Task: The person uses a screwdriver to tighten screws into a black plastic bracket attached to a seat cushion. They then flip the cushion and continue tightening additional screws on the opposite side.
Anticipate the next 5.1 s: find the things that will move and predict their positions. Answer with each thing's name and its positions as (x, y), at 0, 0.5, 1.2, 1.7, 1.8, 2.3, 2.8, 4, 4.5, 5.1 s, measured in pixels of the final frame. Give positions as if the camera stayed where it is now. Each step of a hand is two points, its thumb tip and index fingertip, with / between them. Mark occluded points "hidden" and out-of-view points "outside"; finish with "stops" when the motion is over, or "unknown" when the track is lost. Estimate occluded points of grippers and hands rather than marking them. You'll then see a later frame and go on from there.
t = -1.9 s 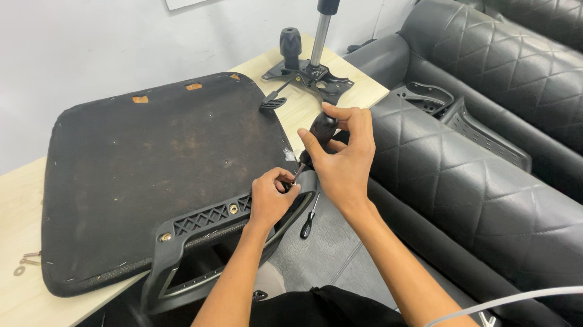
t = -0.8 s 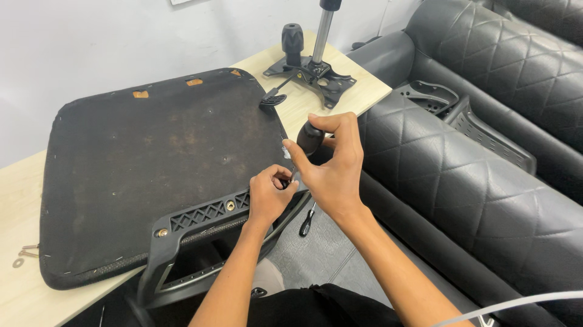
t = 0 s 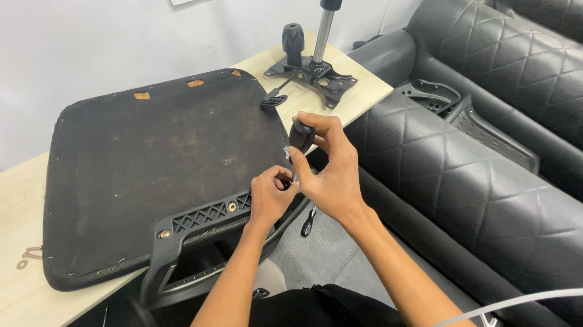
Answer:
right hand: (290, 152)/(303, 119) (287, 153)/(304, 121) (292, 148)/(312, 118) (289, 142)/(311, 116) (288, 147)/(311, 113) (287, 144)/(307, 118) (288, 146)/(302, 118) (291, 146)/(301, 115) (294, 148)/(304, 114) (288, 140)/(305, 116)

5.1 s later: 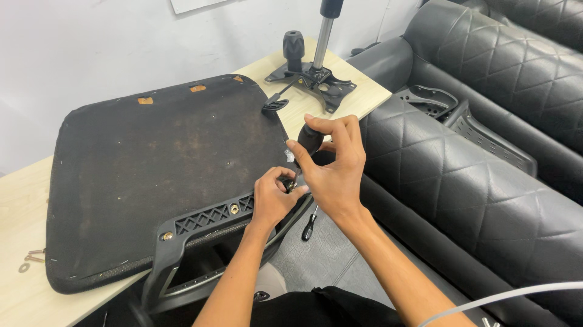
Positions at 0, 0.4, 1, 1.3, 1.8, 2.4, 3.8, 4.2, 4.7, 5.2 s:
black-handled screwdriver: (307, 145) (309, 143) (304, 143) (305, 141) (306, 140) (304, 143) (321, 146) (331, 147) (318, 145) (320, 136)
left hand: (303, 189)/(293, 179) (299, 185)/(291, 179) (298, 185)/(291, 180) (298, 185)/(292, 180) (299, 185)/(293, 179) (302, 186)/(293, 181) (299, 189)/(291, 181) (298, 202)/(284, 179) stops
right hand: (290, 142)/(306, 118) (298, 144)/(312, 115) (289, 143)/(303, 113) (294, 144)/(307, 112) (296, 145)/(307, 111) (294, 149)/(308, 120) (304, 144)/(331, 123) (314, 146)/(341, 125) (300, 140)/(321, 117) (300, 134)/(324, 105)

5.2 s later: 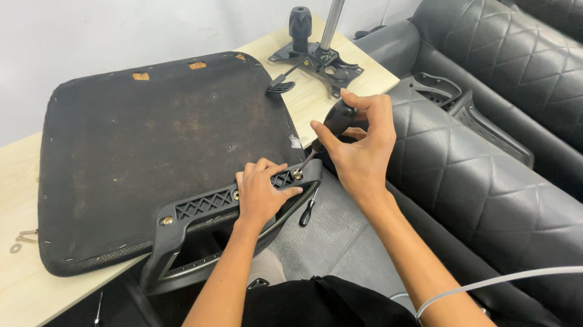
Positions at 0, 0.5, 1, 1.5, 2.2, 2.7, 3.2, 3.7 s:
black-handled screwdriver: (333, 127) (334, 131) (329, 127) (318, 130) (339, 124) (320, 126) (319, 125) (315, 122)
right hand: (312, 124)/(341, 94) (314, 130)/(343, 102) (309, 124)/(333, 94) (300, 130)/(321, 101) (319, 126)/(339, 95) (302, 130)/(320, 99) (300, 128)/(318, 93) (301, 132)/(316, 90)

